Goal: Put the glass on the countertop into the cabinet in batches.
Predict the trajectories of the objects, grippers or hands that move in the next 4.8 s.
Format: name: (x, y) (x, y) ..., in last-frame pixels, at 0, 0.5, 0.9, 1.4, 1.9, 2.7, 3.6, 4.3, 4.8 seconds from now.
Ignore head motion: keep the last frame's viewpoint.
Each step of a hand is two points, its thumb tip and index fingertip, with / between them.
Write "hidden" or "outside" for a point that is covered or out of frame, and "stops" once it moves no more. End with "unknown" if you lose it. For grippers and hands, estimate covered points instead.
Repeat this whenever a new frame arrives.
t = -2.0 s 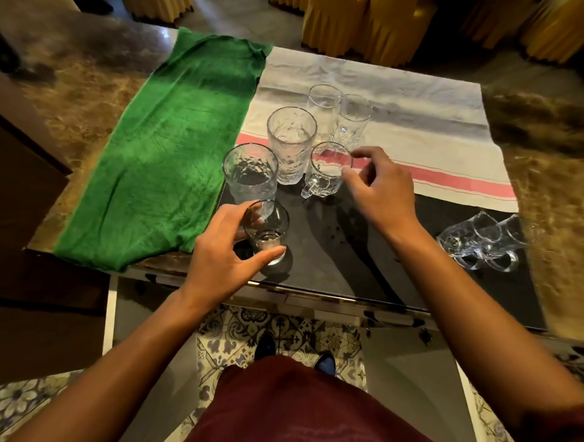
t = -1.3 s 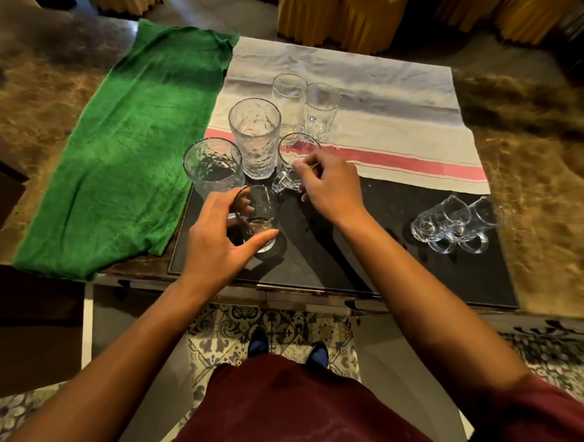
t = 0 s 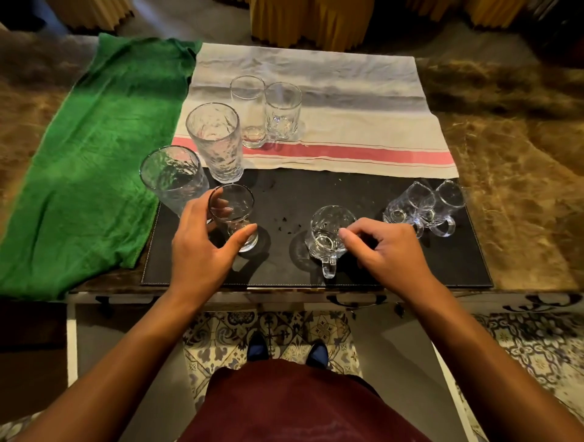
slim plain glass: (235, 216) (240, 211) (241, 211) (240, 210) (241, 211) (246, 200) (267, 197) stops
slim plain glass: (249, 111) (249, 111) (249, 111) (248, 115) (267, 106) (299, 194) (307, 192) stops
glass mug with handle: (329, 236) (331, 237) (331, 237) (331, 237) (331, 237) (331, 237) (331, 237) (337, 222) (338, 201)
left hand: (251, 225)/(220, 188) (258, 218)/(226, 186) (258, 217)/(225, 185) (260, 219)/(226, 186) (259, 219)/(227, 185) (264, 206)/(232, 176) (265, 230)/(246, 216) (350, 255)/(343, 255) (351, 233)/(345, 236)
right hand: (344, 228)/(344, 242) (308, 133)/(307, 119) (255, 101)/(255, 69) (237, 101)/(232, 70) (269, 100)/(269, 57) (293, 201)/(289, 160) (336, 211)/(336, 189) (352, 200)/(353, 204) (347, 160)/(349, 159)

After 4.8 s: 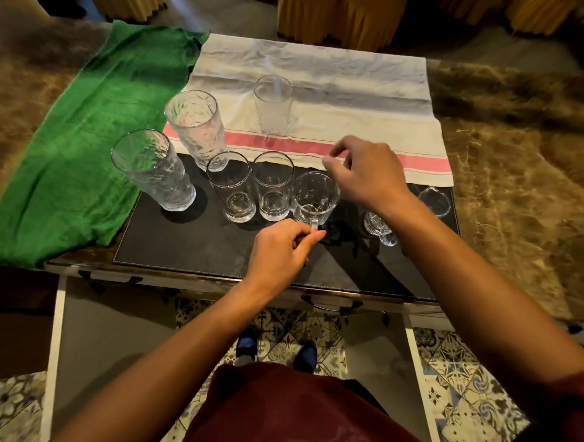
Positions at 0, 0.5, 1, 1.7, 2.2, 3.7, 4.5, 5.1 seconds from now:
slim plain glass: (274, 186) (274, 186) (274, 186) (274, 186) (274, 186) (274, 186) (261, 185) (265, 190)
glass mug with handle: (314, 199) (314, 202) (315, 197) (312, 191) (305, 192) (303, 193) (300, 204) (300, 204)
glass mug with handle: (273, 105) (272, 107) (296, 112) (352, 173) (348, 189) (346, 207) (341, 219) (341, 219)
left hand: (321, 232)/(316, 235) (321, 235)/(311, 240) (317, 225)/(308, 237) (315, 218)/(306, 231) (303, 218)/(293, 231) (300, 220)/(292, 231) (234, 209)/(198, 178) (189, 218)/(185, 204)
right hand: (323, 156)/(329, 156) (266, 100)/(275, 92) (299, 97)/(306, 121) (363, 164)/(364, 182) (355, 185)/(357, 198) (356, 189)/(353, 187) (251, 194)/(259, 142) (240, 144)/(254, 110)

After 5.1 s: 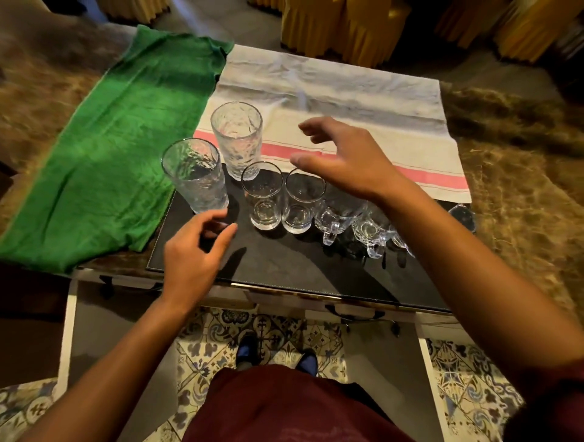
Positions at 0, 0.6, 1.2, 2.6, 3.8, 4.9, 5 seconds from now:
tall textured glass: (197, 175) (197, 176) (167, 162) (167, 181) (164, 186) stops
tall textured glass: (238, 139) (238, 139) (242, 142) (221, 187) (216, 190) stops
left hand: (233, 227)/(227, 212) (215, 194)/(176, 152) (183, 180)/(148, 136) (168, 207)/(159, 157) (180, 279)/(176, 265) (408, 312)/(401, 277) (421, 303)/(410, 263)
right hand: (293, 158)/(302, 125) (224, 145)/(233, 93) (258, 115)/(251, 121) (222, 153)/(225, 156) (357, 242)/(356, 210) (504, 335)/(506, 295) (502, 315)/(499, 278)

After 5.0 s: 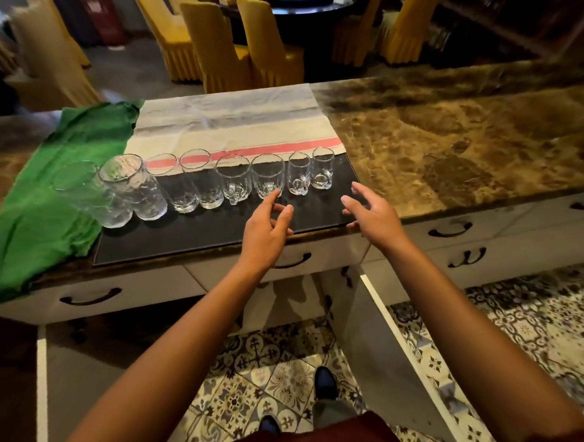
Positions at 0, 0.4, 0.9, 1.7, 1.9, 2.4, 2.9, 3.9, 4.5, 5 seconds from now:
small spouted glass jug: (298, 173) (298, 173) (301, 168) (306, 176) (312, 183) (257, 228) (199, 297) (222, 361) (235, 324) (241, 309)
small spouted glass jug: (322, 168) (322, 168) (322, 168) (324, 170) (327, 173) (306, 212) (274, 262) (283, 335) (276, 314) (275, 301)
left hand: (289, 206)/(279, 187) (314, 180)/(302, 188) (305, 179)/(312, 190) (306, 182)/(318, 199) (306, 186)/(315, 207) (252, 235)/(265, 258) (189, 304)/(206, 327) (215, 371)/(227, 386) (231, 331)/(239, 341) (236, 320)/(243, 329)
right hand: (343, 195)/(351, 182) (337, 171)/(333, 175) (328, 169)/(329, 184) (329, 177)/(329, 187) (334, 179)/(333, 191) (317, 220)/(314, 232) (285, 275)/(280, 286) (288, 352)/(284, 358) (281, 324)/(278, 328) (279, 313)/(277, 315)

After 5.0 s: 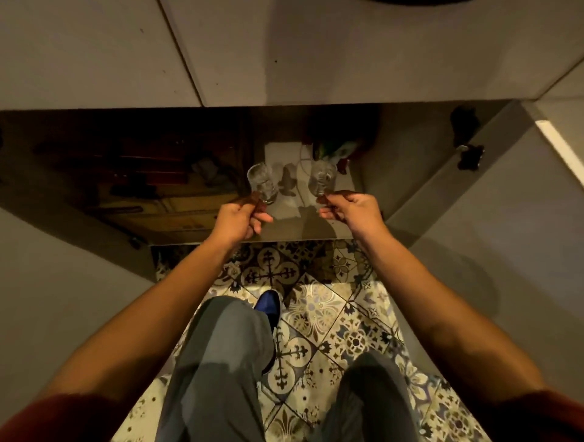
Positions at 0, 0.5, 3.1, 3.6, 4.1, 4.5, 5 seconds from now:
small spouted glass jug: (263, 182) (270, 204) (267, 209) stops
small spouted glass jug: (322, 179) (313, 199) (280, 207) stops
left hand: (252, 198)/(264, 214) (265, 211)/(272, 224) (266, 222)/(271, 222) unknown
right hand: (329, 197)/(323, 200) (316, 212)/(313, 214) (279, 224)/(278, 221) (285, 226)/(284, 220) (292, 215)/(291, 221) (292, 227)/(295, 220) (291, 233)/(305, 222)

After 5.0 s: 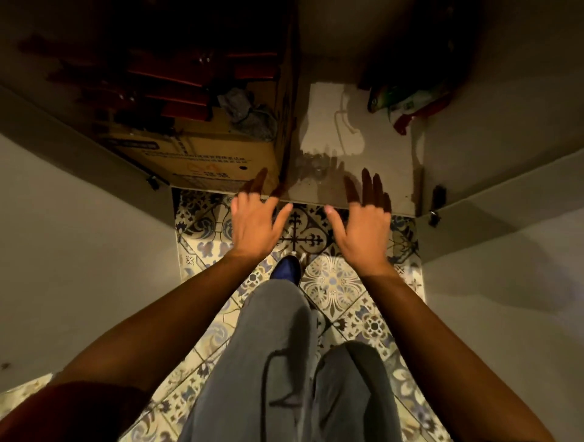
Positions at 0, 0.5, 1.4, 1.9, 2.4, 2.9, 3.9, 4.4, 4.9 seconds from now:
left hand: (287, 204)/(273, 202) (285, 222)/(274, 183) unknown
right hand: (331, 206)/(351, 194) (373, 240)/(408, 186) unknown

